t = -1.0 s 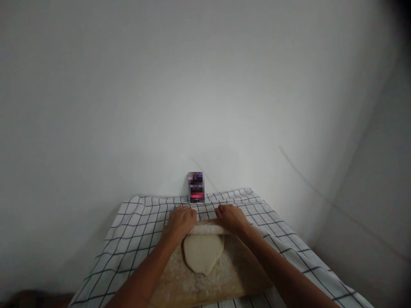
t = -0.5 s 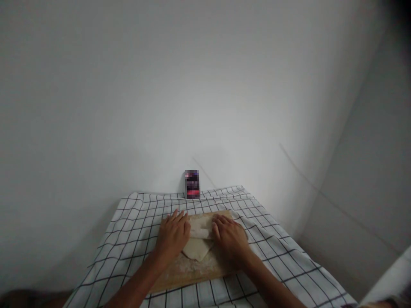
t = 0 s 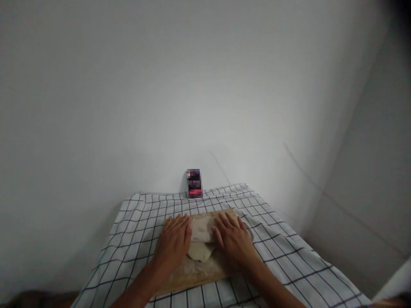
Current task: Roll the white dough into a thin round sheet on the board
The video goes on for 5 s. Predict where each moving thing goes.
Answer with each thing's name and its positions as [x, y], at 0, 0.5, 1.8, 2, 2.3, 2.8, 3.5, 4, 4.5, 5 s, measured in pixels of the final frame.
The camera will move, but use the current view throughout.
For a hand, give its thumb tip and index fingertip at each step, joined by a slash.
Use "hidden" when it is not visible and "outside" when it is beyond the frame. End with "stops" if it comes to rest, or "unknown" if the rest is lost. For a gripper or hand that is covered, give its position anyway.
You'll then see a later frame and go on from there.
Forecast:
floured wooden rolling pin: [202, 237] [202, 222] [203, 227] [203, 222] [204, 224] [202, 236] [199, 257] [203, 234] [204, 229] [204, 243]
left hand: [190, 228]/[192, 219] [189, 212]/[190, 213] [188, 217]/[192, 213] [189, 213]/[192, 210] [189, 214]/[191, 211] [187, 227]/[192, 219] [182, 254]/[188, 239] [191, 220]/[195, 218] [190, 215]/[191, 218] [189, 231]/[193, 222]
right hand: [215, 230]/[214, 220] [210, 206]/[209, 209] [211, 210]/[212, 215] [211, 204]/[212, 210] [215, 211]/[213, 212] [214, 231]/[214, 221] [211, 261]/[210, 241] [214, 217]/[216, 223] [215, 212]/[213, 212] [220, 239]/[218, 227]

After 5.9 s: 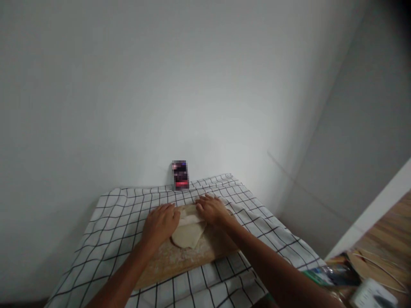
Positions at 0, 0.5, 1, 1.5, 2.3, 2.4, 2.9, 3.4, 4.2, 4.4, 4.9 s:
floured wooden rolling pin: [189, 220] [189, 239] [187, 217] [186, 209] [189, 224] [187, 231] [188, 239] [189, 235] [188, 242] [185, 249] [185, 250]
left hand: [175, 212]/[177, 208] [173, 232]/[176, 220] [175, 206]/[175, 210] [177, 194]/[175, 206] [174, 220]/[178, 211] [173, 229]/[178, 216] [173, 230]/[177, 215] [174, 220]/[178, 208] [172, 230]/[176, 214] [170, 238]/[175, 220] [169, 243]/[173, 223]
right hand: [198, 204]/[197, 205] [202, 239]/[203, 221] [195, 198]/[199, 205] [193, 192]/[196, 193] [201, 216]/[201, 209] [203, 227]/[201, 216] [203, 225]/[201, 218] [204, 225]/[203, 215] [202, 236]/[201, 225] [199, 245]/[198, 229] [197, 250]/[197, 232]

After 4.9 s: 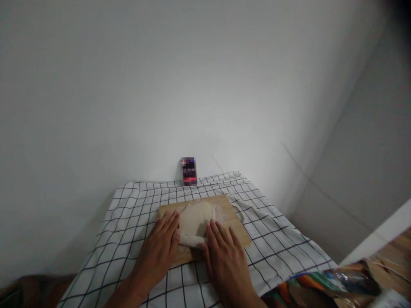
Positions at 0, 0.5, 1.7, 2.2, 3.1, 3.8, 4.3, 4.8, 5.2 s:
floured wooden rolling pin: [192, 241] [195, 219] [193, 214] [196, 222] [198, 219] [190, 233] [196, 216] [193, 220] [188, 233]
left hand: [178, 233]/[181, 215] [180, 210]/[182, 203] [179, 202]/[178, 196] [181, 215]/[181, 204] [186, 202]/[189, 198] [177, 225]/[179, 211] [185, 196]/[187, 195] [178, 208]/[182, 205] [170, 230]/[175, 216]
right hand: [204, 242]/[204, 225] [200, 201]/[198, 201] [195, 193]/[197, 198] [205, 207]/[203, 201] [209, 208]/[206, 204] [202, 227]/[199, 217] [207, 200]/[206, 203] [203, 211]/[202, 209] [196, 237]/[196, 223]

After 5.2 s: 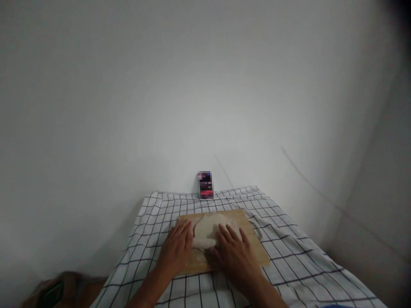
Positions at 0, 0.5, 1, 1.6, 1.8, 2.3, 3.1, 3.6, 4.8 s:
floured wooden rolling pin: [205, 243] [241, 217] [230, 195] [226, 197] [226, 197] [225, 197] [232, 190] [231, 192] [229, 193]
flat white dough: [210, 232] [210, 232] [214, 233] [213, 236] [213, 238] [214, 240] [211, 225] [211, 234] [208, 231]
left hand: [189, 238]/[194, 225] [187, 223]/[191, 223] [206, 218]/[203, 218] [211, 227]/[203, 220] [210, 228]/[203, 221] [208, 218]/[205, 216] [206, 210]/[203, 206] [207, 216]/[203, 224] [207, 212]/[206, 214]
right hand: [213, 247]/[214, 234] [241, 225]/[242, 228] [229, 199]/[231, 209] [226, 202]/[228, 210] [226, 202]/[227, 210] [225, 202]/[226, 211] [232, 198]/[231, 205] stops

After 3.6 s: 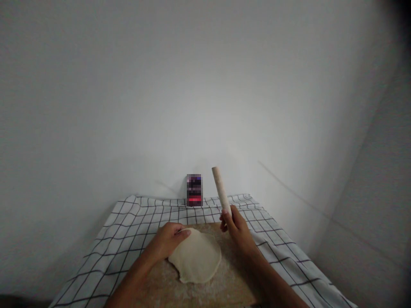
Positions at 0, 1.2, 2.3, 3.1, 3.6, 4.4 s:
floured wooden rolling pin: [224, 201] [221, 203] [219, 203] [198, 249] [199, 247] [199, 264]
left hand: [192, 231]/[187, 241] [192, 226]/[191, 228] [192, 227]/[192, 233] [185, 222]/[189, 224] [181, 228]/[184, 226] [180, 252]/[186, 237]
right hand: [224, 211]/[223, 219] [222, 212]/[222, 220] [220, 213]/[220, 222] [203, 244]/[222, 252] [208, 225]/[210, 228] [213, 260]/[214, 240]

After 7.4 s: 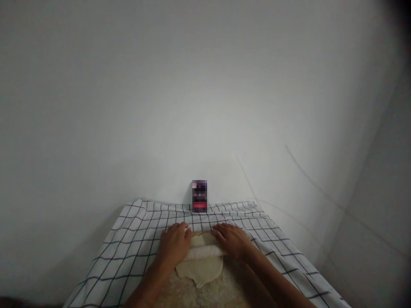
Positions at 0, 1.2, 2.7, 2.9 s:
floured wooden rolling pin: [204, 252] [202, 242] [205, 245] [205, 248]
left hand: [188, 230]/[188, 229] [187, 220]/[186, 228] [190, 227]/[189, 230] [191, 232]/[191, 229]

